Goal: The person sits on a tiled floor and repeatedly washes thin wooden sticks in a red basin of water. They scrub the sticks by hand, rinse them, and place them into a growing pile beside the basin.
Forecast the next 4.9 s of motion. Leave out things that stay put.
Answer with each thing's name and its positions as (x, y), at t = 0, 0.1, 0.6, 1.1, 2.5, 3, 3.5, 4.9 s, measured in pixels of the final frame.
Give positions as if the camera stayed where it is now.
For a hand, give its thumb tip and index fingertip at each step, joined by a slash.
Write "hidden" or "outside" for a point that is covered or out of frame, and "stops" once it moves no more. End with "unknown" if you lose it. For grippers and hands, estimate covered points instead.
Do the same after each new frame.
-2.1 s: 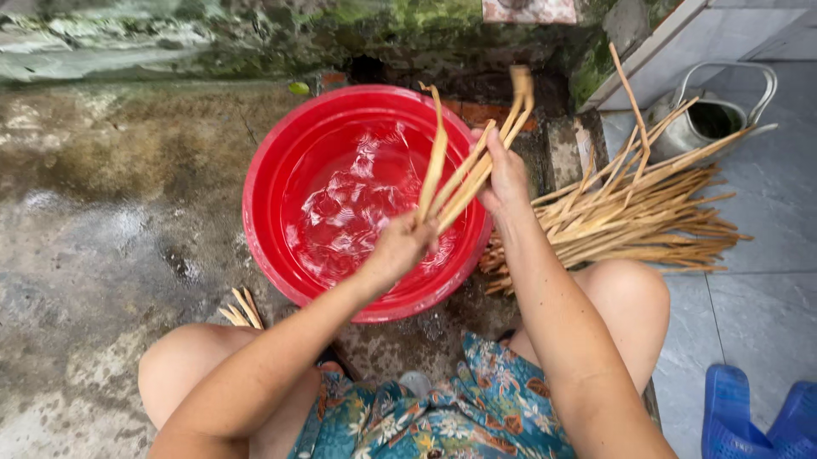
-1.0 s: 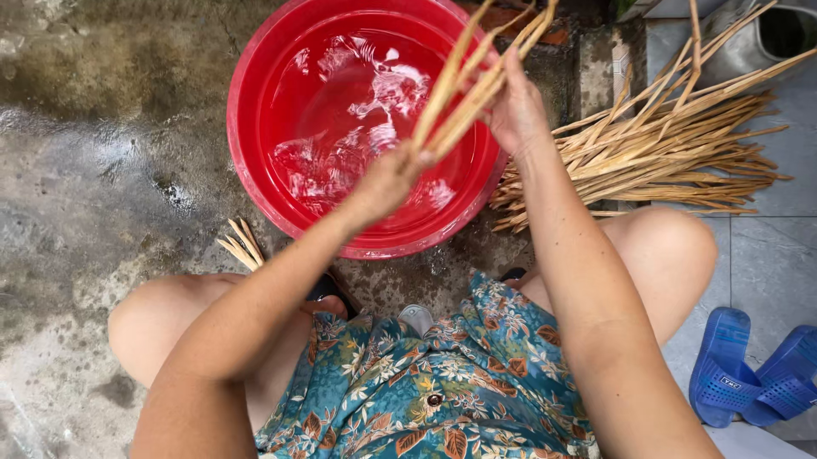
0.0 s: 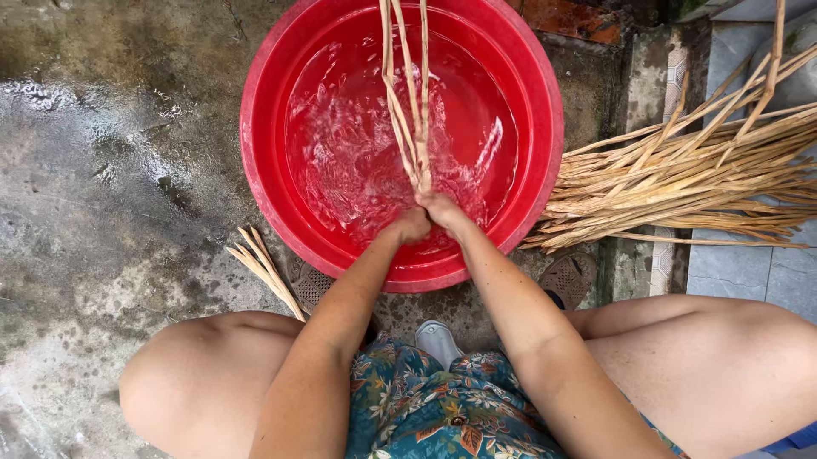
small bunch of dried stalks: (408, 108) (407, 110) (374, 149) (726, 175) (664, 174) (662, 173) (677, 169) hidden
small bunch of dried stalks: (271, 274) (271, 274) (271, 274) (271, 274) (271, 274) (253, 323) (181, 312) (353, 203)
left hand: (432, 226)/(430, 234) (447, 226)/(442, 238) (388, 154)/(398, 157) unknown
right hand: (410, 188)/(407, 198) (428, 191)/(424, 200) (429, 235)/(432, 244) (670, 220)/(660, 205) (590, 192)/(604, 178) (574, 194)/(582, 178) (576, 188)/(584, 172) (432, 228)/(426, 215)

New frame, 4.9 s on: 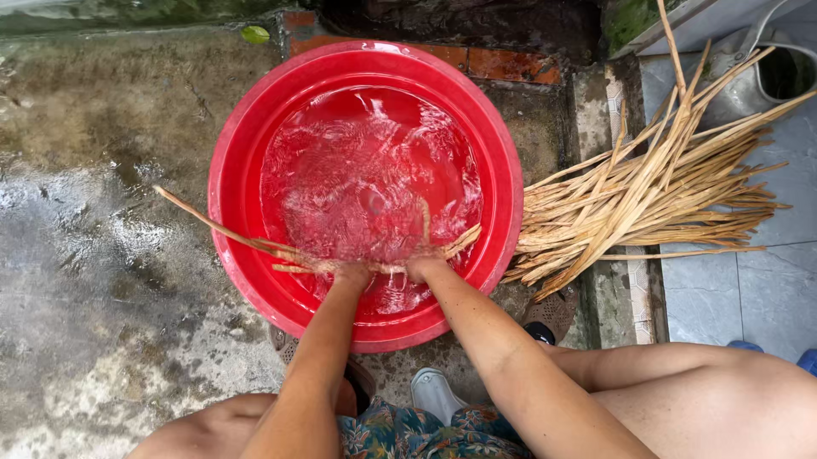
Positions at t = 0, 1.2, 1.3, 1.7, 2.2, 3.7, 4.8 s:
small bunch of dried stalks: (334, 265) (457, 153) (468, 148) (495, 162) (449, 139) (413, 186) (472, 227)
left hand: (368, 278)/(365, 266) (437, 224)/(414, 169) (436, 227)/(419, 175) (431, 241)/(431, 256) (442, 216)/(455, 247) (398, 247)/(410, 248) (475, 317)/(473, 336)
right hand: (417, 272)/(409, 259) (453, 148)/(441, 151) (463, 143)/(451, 154) (575, 68)/(557, 71) (423, 155)/(422, 136) (447, 160)/(422, 164) (470, 170)/(457, 165)

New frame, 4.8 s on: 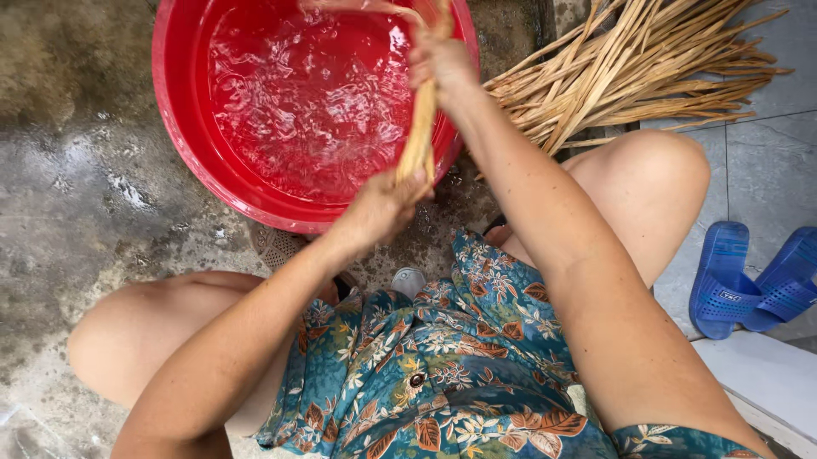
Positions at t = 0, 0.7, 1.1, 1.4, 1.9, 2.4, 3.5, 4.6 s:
small bunch of dried stalks: (426, 96) (354, 77) (409, 91) (334, 54) (427, 102) (309, 50) (343, 75) (398, 99)
left hand: (421, 171)/(424, 195) (400, 144)/(403, 169) (358, 164)/(365, 163) (337, 139)/(344, 153) (376, 196)/(376, 186) (295, 142)/(286, 138) (394, 158)/(391, 176) (383, 182)/(377, 204)
right hand: (425, 38)/(413, 37) (346, 76)/(345, 64) outside/(460, 6) (312, 72)/(305, 73) (462, 18)/(451, 20) (398, 116)/(431, 80) (351, 122)/(354, 132) (401, 56)/(393, 49)

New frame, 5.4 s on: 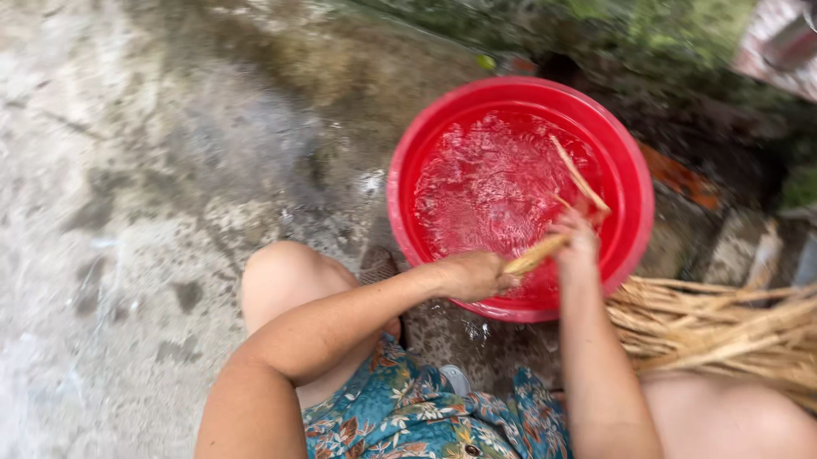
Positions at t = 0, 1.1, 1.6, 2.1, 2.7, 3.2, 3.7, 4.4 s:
small bunch of dried stalks: (555, 240) (487, 184) (626, 247) outside hidden hidden hidden hidden
large bundle of dried stalks: (721, 331) (721, 331) (721, 331) (721, 331) (721, 331) (721, 331) (721, 331) (765, 373)
left hand: (518, 278)/(497, 281) (506, 262)/(500, 272) (608, 334)/(603, 325) (607, 310)/(608, 305) (576, 289)/(576, 286) (584, 289)/(585, 280) (633, 331)/(636, 307) (732, 394)/(746, 337)
right hand: (570, 208)/(567, 206) (512, 252)/(521, 251) (631, 278)/(623, 274) outside (666, 335)/(690, 340) (702, 335)/(736, 307) (755, 423)/(744, 408) (696, 412)/(682, 402)

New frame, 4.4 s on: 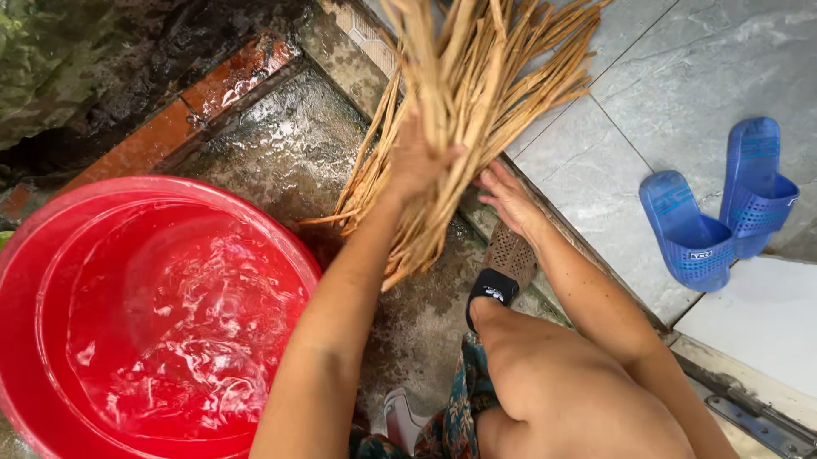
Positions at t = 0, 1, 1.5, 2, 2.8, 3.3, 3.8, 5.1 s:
large bundle of dried stalks: (453, 115) (454, 148) (449, 147) (456, 112) (405, 131) (416, 157) (416, 153) (434, 157)
single thin tying strand: hidden hidden hidden (455, 255) (455, 255) (455, 255) (455, 255) (482, 230)
left hand: (467, 151)/(420, 98) (441, 180)/(407, 166) (446, 215)/(426, 167) (465, 181)/(460, 141) (388, 178)/(413, 153) (357, 181)/(390, 160) (430, 231)/(416, 214) (464, 194)/(468, 115)
right hand: (482, 174)/(478, 162) (449, 197)/(463, 166) (452, 227)/(468, 146) (463, 190)/(507, 67) (424, 190)/(391, 85) (400, 208)/(401, 176) (465, 175)/(455, 184) (469, 205)/(463, 200)

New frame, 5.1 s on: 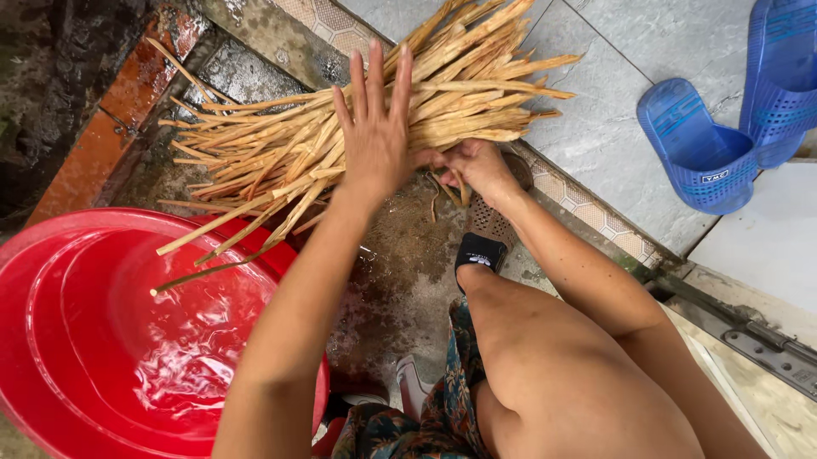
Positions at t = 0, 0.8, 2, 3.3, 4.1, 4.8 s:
large bundle of dried stalks: (377, 125) (376, 123) (397, 149) (403, 150) (400, 151) (389, 139)
single thin tying strand: (453, 194) (442, 194) hidden (450, 133) (386, 60) hidden
left hand: (431, 153)/(409, 61) (423, 86)/(371, 23) (426, 113)/(413, 101) (397, 92)/(381, 90) (409, 97)/(385, 108) (446, 167)/(401, 81)
right hand: (445, 159)/(439, 154) (434, 155)/(430, 151) (459, 117)/(434, 113) (455, 138)/(444, 144) (463, 171)/(453, 171) (461, 163)/(461, 160)

